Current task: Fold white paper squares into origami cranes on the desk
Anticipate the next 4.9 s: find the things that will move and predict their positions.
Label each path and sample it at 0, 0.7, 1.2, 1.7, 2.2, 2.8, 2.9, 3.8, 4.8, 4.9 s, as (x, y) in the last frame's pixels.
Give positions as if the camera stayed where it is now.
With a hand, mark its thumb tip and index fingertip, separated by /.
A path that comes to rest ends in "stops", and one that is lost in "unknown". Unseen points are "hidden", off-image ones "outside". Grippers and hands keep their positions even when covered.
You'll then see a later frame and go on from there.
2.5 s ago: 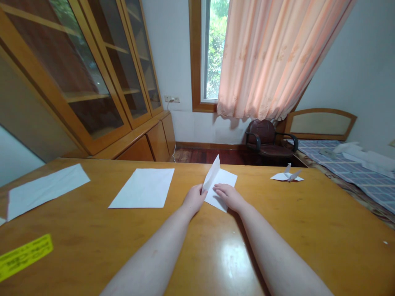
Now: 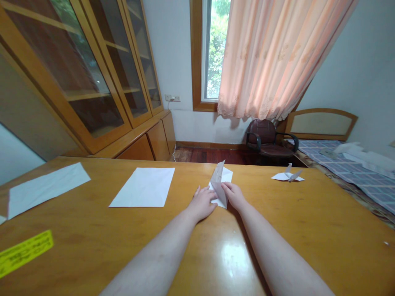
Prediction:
white origami paper square: (220, 184) (220, 183) (219, 186) (218, 186) (218, 188) (222, 190) (222, 190) (223, 193) stops
left hand: (217, 205)/(220, 198) (217, 202)/(219, 199) (213, 198)/(210, 186) (205, 197)/(207, 185) (207, 196)/(207, 185) (212, 195)/(213, 186) (212, 196)/(214, 187) (212, 206)/(216, 189) (219, 209)/(225, 211) (221, 211)/(226, 213)
right hand: (221, 185)/(217, 188) (217, 193)/(215, 193) (217, 197)/(213, 193) (217, 198)/(210, 191) (215, 200)/(211, 196) (214, 197)/(212, 192) (213, 197)/(212, 192) (228, 180)/(229, 189) stops

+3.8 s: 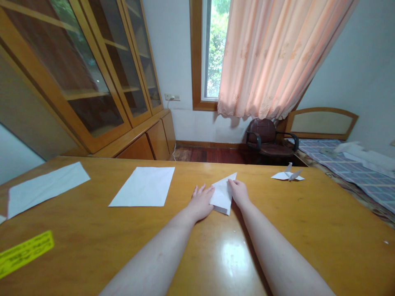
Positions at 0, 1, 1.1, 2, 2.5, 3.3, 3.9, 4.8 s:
white origami paper square: (223, 192) (223, 193) (223, 193) (220, 187) (219, 189) (217, 190) stops
left hand: (211, 205)/(216, 188) (219, 209)/(225, 210) (221, 211)/(226, 213) (216, 201)/(221, 200) (215, 201)/(213, 189) (215, 201)/(208, 181) (216, 203)/(214, 184) (216, 202)/(219, 197)
right hand: (228, 179)/(229, 188) (228, 181)/(229, 188) (228, 181)/(230, 188) (230, 177)/(225, 182) (222, 184)/(220, 189) (217, 194)/(212, 191) (217, 196)/(211, 193) (220, 190)/(216, 185)

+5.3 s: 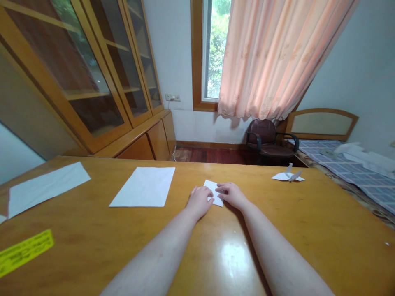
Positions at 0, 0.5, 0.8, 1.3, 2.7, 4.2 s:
left hand: (214, 199)/(213, 197) (210, 195)/(207, 184) (209, 192)/(207, 182) (214, 192)/(212, 179) (213, 198)/(212, 190) (203, 196)/(210, 188)

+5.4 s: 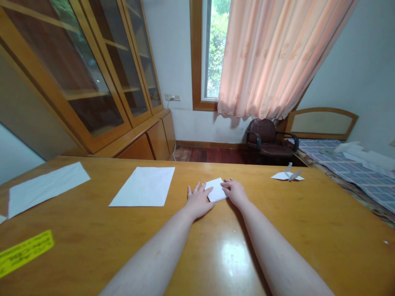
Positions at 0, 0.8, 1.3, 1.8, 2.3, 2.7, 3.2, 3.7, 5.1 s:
left hand: (214, 204)/(213, 188) (211, 192)/(212, 190) (207, 193)/(206, 190) (205, 193)/(206, 188) (206, 192)/(207, 193) (214, 200)/(216, 195) (223, 209)/(222, 196) (221, 207)/(221, 195) (213, 198)/(217, 199)
right hand: (224, 188)/(220, 184) (222, 190)/(219, 185) (217, 196)/(216, 188) (217, 196)/(216, 188) (218, 195)/(216, 188) (219, 193)/(216, 188) (224, 188)/(217, 187) (223, 189)/(220, 182) (225, 186)/(223, 178)

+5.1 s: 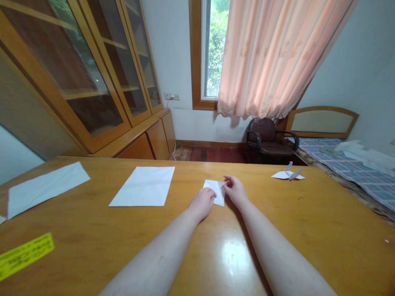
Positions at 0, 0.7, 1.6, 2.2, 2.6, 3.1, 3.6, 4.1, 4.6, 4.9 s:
white origami paper square: (214, 192) (216, 192) (216, 192) (213, 191) (212, 190) (211, 191) (211, 191) (211, 191) (209, 191) (205, 189)
left hand: (213, 197)/(217, 199) (213, 201)/(220, 199) (219, 205)/(219, 190) (214, 200)/(215, 187) (211, 197)/(210, 185) (213, 197)/(210, 186) (214, 199)/(215, 188) (215, 197)/(215, 188) (213, 198)/(217, 191) (213, 197)/(214, 188)
right hand: (225, 185)/(223, 177) (221, 188)/(216, 182) (218, 191)/(217, 183) (215, 198)/(217, 182) (215, 200)/(216, 182) (218, 195)/(215, 190) (216, 195)/(213, 194) (215, 197)/(215, 197) (216, 201)/(213, 198) (216, 195)/(215, 193)

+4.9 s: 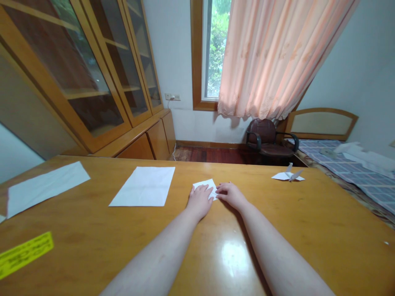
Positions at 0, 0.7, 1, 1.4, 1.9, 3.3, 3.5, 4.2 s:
left hand: (213, 198)/(214, 189) (213, 196)/(214, 194) (212, 195)/(212, 195) (212, 194)/(212, 194) (212, 195)/(214, 191) (206, 189)/(200, 181) (203, 184)/(200, 181) (203, 184)/(199, 176)

